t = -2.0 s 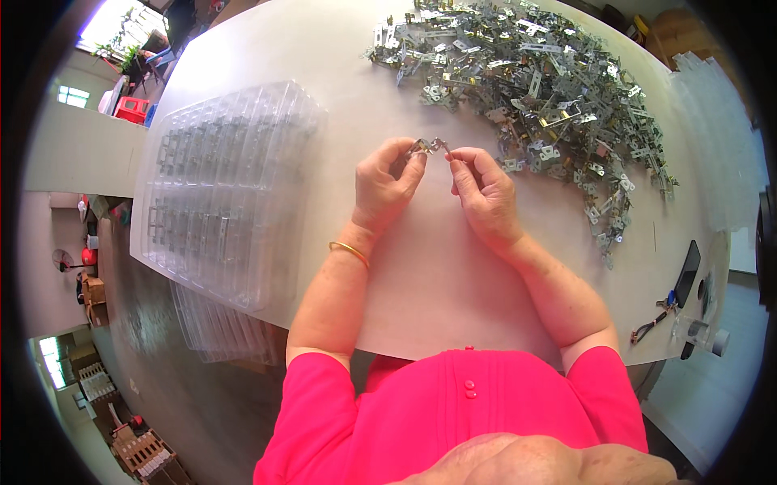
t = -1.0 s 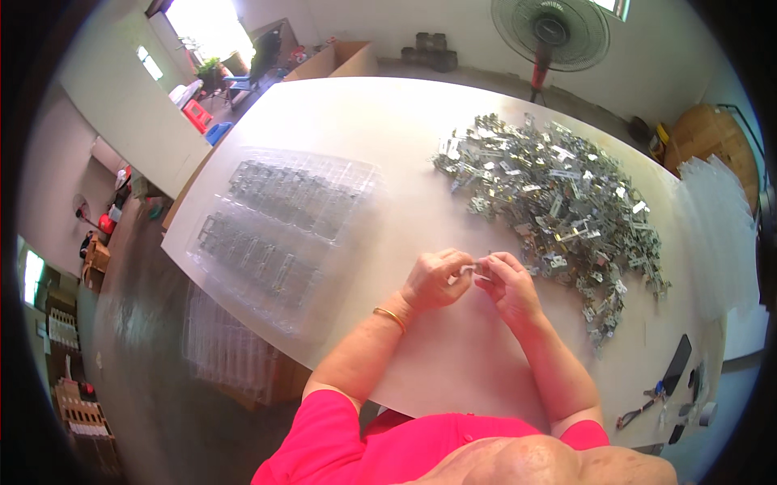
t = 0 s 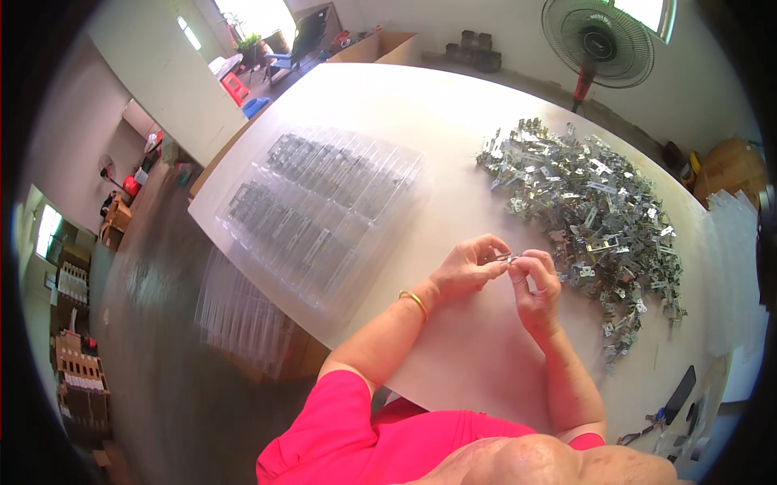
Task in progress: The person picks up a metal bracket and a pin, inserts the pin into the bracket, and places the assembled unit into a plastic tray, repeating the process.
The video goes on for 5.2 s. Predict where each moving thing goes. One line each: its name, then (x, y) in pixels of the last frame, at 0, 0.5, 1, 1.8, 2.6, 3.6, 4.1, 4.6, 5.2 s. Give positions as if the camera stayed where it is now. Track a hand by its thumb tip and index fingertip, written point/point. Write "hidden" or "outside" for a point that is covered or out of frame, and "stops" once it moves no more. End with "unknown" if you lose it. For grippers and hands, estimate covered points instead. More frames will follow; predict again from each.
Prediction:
thin metal pin: (511, 258) (522, 251) (514, 256) (509, 253) (523, 248) (508, 254) (514, 252) (523, 248) (509, 251)
slotted metal bracket: (501, 258) (505, 241) (492, 238) (500, 251) (502, 250) (505, 266) (500, 260) (510, 260) (505, 241)
left hand: (504, 263)/(505, 255) (493, 242)/(509, 231) (488, 234)/(501, 244) (499, 252)/(502, 259) (495, 247)/(502, 261) (503, 267)/(503, 271) (503, 265)/(495, 268) (498, 266)/(514, 263) (500, 258)/(507, 233)
right hand: (513, 268)/(516, 266) (541, 252)/(535, 250) (518, 262)/(513, 260) (514, 262)/(517, 254) (523, 257)/(522, 256) (519, 260)/(512, 256) (518, 258)/(516, 256) (527, 253)/(524, 252) (517, 262)/(517, 254)

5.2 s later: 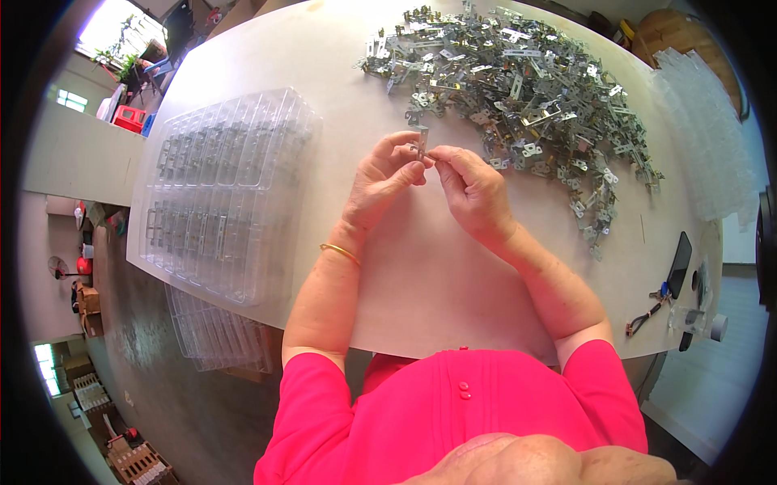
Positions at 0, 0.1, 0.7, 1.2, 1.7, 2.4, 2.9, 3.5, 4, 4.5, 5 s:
thin metal pin: (426, 154) (428, 157) (431, 158) (447, 147) (449, 146) (435, 152) (422, 160) (419, 164) (412, 168) (398, 181) (395, 182)
slotted metal bracket: (420, 144) (421, 144) (419, 144) (439, 161) (442, 157) (386, 118) (220, 126) (238, 126) (248, 127) hidden hidden
left hand: (420, 165)/(420, 135) (421, 167)/(419, 134) (419, 166)/(418, 135) (436, 178)/(435, 157) (439, 173)/(431, 157) (383, 133)/(381, 129) (224, 137)/(221, 132) (243, 133)/(236, 130) (253, 128)/(244, 125) (434, 78)/(426, 76) (467, 54)/(461, 51)
right hand: (441, 163)/(437, 154) (441, 166)/(438, 157) (441, 167)/(441, 163) (454, 157)/(448, 149) (455, 157)/(447, 149) (441, 159)/(435, 158) (429, 167)/(425, 165) (427, 170)/(424, 170) (422, 173)/(420, 174) (412, 185)/(411, 182) (410, 187)/(409, 183)

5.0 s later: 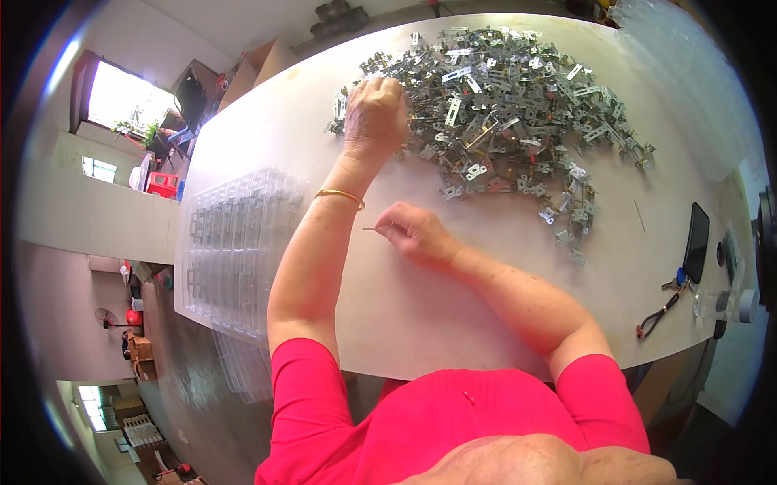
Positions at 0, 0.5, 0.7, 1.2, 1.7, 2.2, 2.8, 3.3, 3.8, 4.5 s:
thin metal pin: (369, 228) (390, 192) (395, 180) (403, 182) (407, 183) (390, 199) (392, 204) (406, 191) (393, 201) (395, 203)
slotted metal bracket: hidden (334, 151) (357, 185) (379, 207) (400, 199) (380, 200) (391, 209) (404, 217) (373, 202) (386, 211)
left hand: (403, 96)/(396, 96) (326, 158)/(329, 160) (331, 198)/(334, 200) (346, 207)/(343, 202) (394, 206)/(389, 199) (367, 204)/(384, 208) (383, 211)/(389, 216) (392, 218)/(397, 222) (359, 206)/(376, 210) (372, 211)/(384, 217)
right hand: (383, 230)/(382, 227) (397, 195)/(391, 194) (403, 188)/(396, 188) (408, 189)/(402, 190) (414, 189)/(408, 189) (400, 207)/(397, 210) (400, 210)/(400, 202) (408, 199)/(409, 198) (401, 207)/(400, 203) (402, 210)/(398, 204)

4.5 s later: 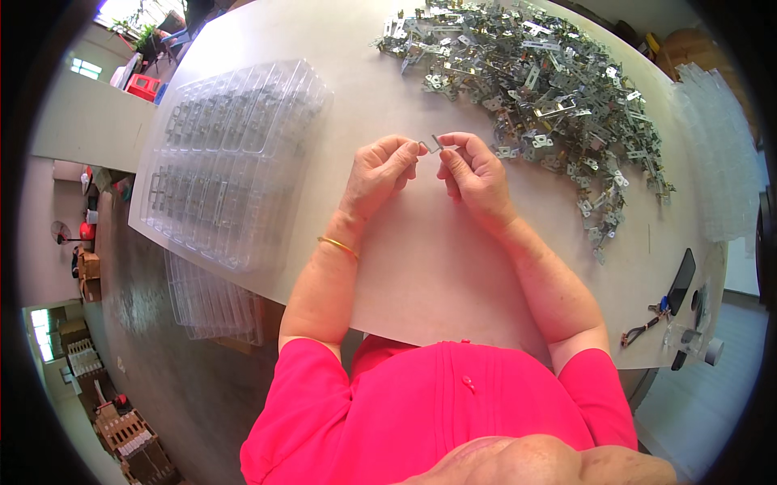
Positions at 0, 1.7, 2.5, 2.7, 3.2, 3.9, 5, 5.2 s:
thin metal pin: (437, 143) (463, 132) (436, 139) (433, 142) (434, 143) (435, 141) (432, 147) (441, 141)
slotted metal bracket: (427, 148) (427, 138) (421, 138) (419, 141) (426, 151) (416, 138) (433, 169) (429, 162)
left hand: (412, 143)/(421, 153) (401, 134)/(427, 130) (404, 139)/(420, 157) (404, 140)/(420, 158) (417, 150)/(423, 166) (397, 138)/(413, 158) (429, 178)/(422, 180) (431, 172)/(421, 174)
right hand: (444, 153)/(438, 145) (468, 137)/(461, 138) (445, 148)/(438, 150) (444, 150)/(436, 153) (444, 151)/(440, 149) (441, 150)/(438, 153) (441, 154)/(431, 149) (447, 147)/(438, 142)

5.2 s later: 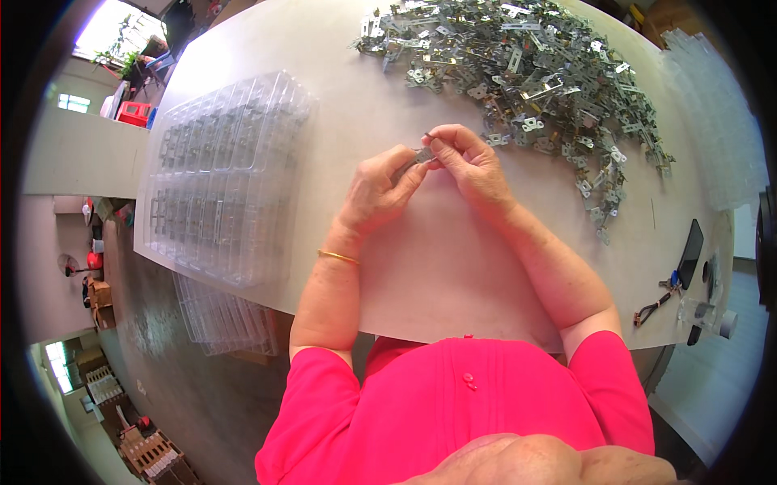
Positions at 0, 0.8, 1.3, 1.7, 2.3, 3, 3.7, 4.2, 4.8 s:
thin metal pin: (429, 136) (422, 133) (424, 138) (422, 138) (449, 120) (441, 121) (429, 129) (405, 151) hidden
slotted metal bracket: (419, 158) (408, 133) (415, 132) (408, 128) (429, 149) (245, 171) (237, 208) hidden hidden
left hand: (422, 168)/(412, 171) (409, 155)/(401, 128) (413, 156)/(403, 124) (407, 151)/(396, 129) (429, 159)/(421, 150) (248, 187)/(243, 188) (238, 217)/(231, 220) (269, 188)/(262, 190) (505, 104)/(501, 101)
right hand: (435, 141)/(426, 136) (436, 144)/(433, 136) (432, 154)/(431, 149) (436, 149)/(432, 144) (455, 130)/(446, 126) (449, 129)/(441, 124) (437, 138)/(430, 134) (418, 156)/(416, 151) (393, 173)/(389, 171)

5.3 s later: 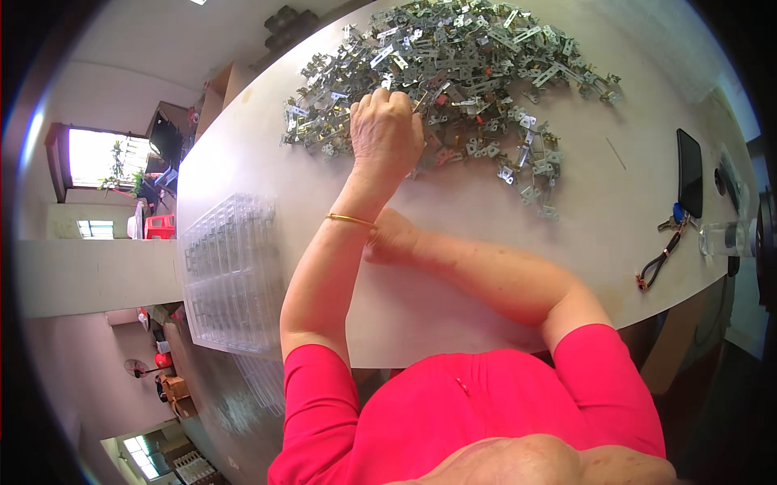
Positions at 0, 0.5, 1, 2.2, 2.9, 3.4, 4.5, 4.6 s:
thin metal pin: hidden hidden hidden (402, 191) (407, 196) (426, 185) (406, 202) (405, 199)
slotted metal bracket: (422, 99) (398, 100) (372, 103) (389, 192) (404, 202) (424, 215) (395, 204) (398, 204)
left hand: (414, 117)/(404, 114) (407, 114)/(397, 114) (372, 102)/(367, 106) (379, 197)/(390, 197) (399, 207)/(401, 205) (411, 220)/(412, 215) (379, 209)/(385, 206) (384, 210)/(389, 208)
right hand: (353, 242)/(341, 235) (355, 241)/(347, 237) (345, 239)/(343, 237) (414, 201)/(411, 201) (417, 207)/(413, 198) (430, 198)/(429, 195) (416, 208)/(415, 208) (418, 208)/(413, 205)

